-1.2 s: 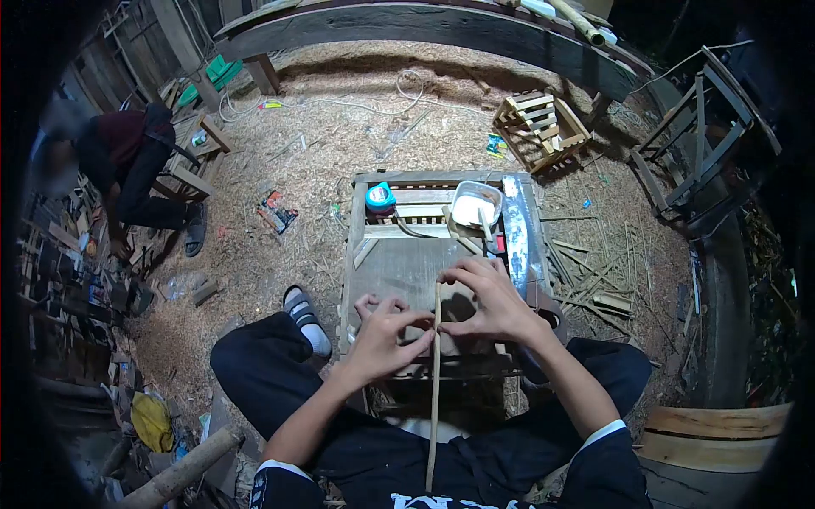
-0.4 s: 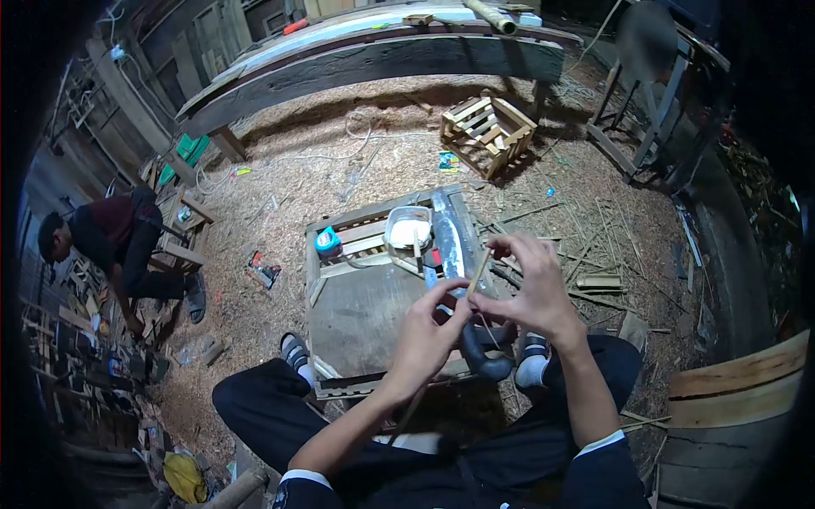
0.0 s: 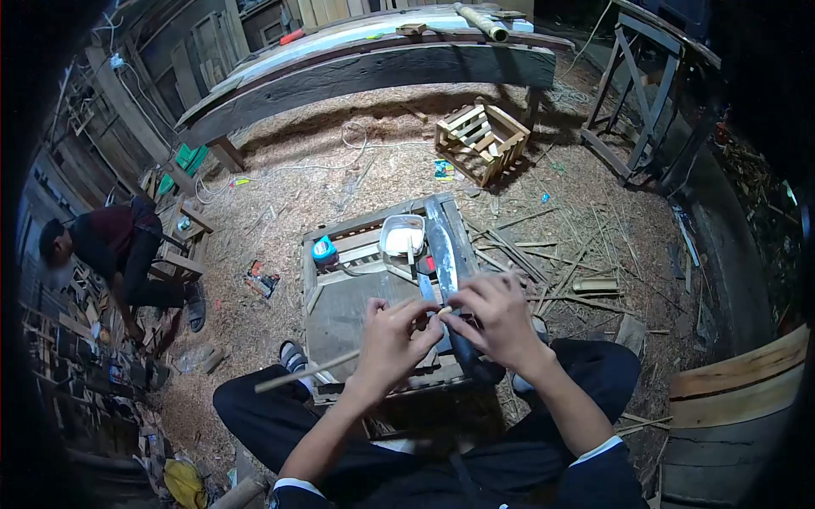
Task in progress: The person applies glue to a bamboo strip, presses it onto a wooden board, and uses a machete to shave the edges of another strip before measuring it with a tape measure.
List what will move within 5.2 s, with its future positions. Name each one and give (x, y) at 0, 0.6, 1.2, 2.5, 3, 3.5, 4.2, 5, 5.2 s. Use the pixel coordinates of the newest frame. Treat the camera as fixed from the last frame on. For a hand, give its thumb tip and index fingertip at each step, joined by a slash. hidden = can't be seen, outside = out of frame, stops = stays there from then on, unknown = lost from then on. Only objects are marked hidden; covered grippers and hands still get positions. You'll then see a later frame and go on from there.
long thin bamboo strip: (350, 358) (459, 255) (457, 259) (481, 250) stops
blue and pink tape measure: (323, 252) (323, 252) (323, 252) (316, 247) (356, 328) (355, 322) (365, 349) (363, 378) (370, 373)
left hand: (438, 319)/(436, 303) (441, 328)/(446, 304) (435, 326)/(439, 307) (302, 266)/(299, 249) (328, 325)/(334, 294) (327, 326)/(325, 282) (353, 349)/(361, 312) (337, 320)/(340, 308) (346, 324)/(351, 317)
right hand: (449, 317)/(455, 292) (477, 307)/(480, 301) (464, 317)/(476, 310) (312, 265)/(306, 233) (343, 334)/(352, 309) (345, 327)/(352, 307) (354, 354)/(362, 331) (348, 383)/(353, 350) (353, 379)/(362, 351)

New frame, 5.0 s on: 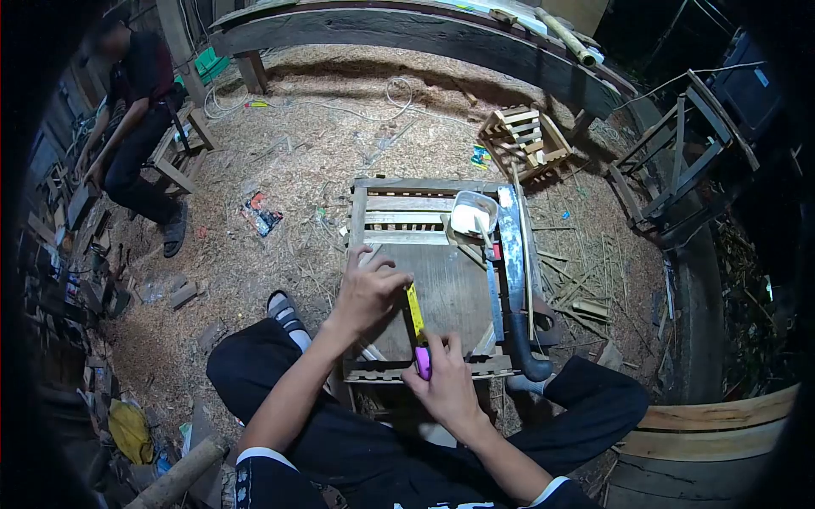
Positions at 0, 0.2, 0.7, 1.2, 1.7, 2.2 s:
blue and pink tape measure: (423, 360) (428, 355) (447, 356) (432, 359) (426, 367) (435, 367)
left hand: (398, 289)/(408, 275) (409, 295)/(418, 289) (411, 286)/(418, 280) stops
right hand: (411, 364)/(426, 329) (414, 361)/(429, 330) (438, 341)/(437, 339) (423, 356)/(426, 341) (416, 363)/(420, 350) (426, 362)/(428, 349)

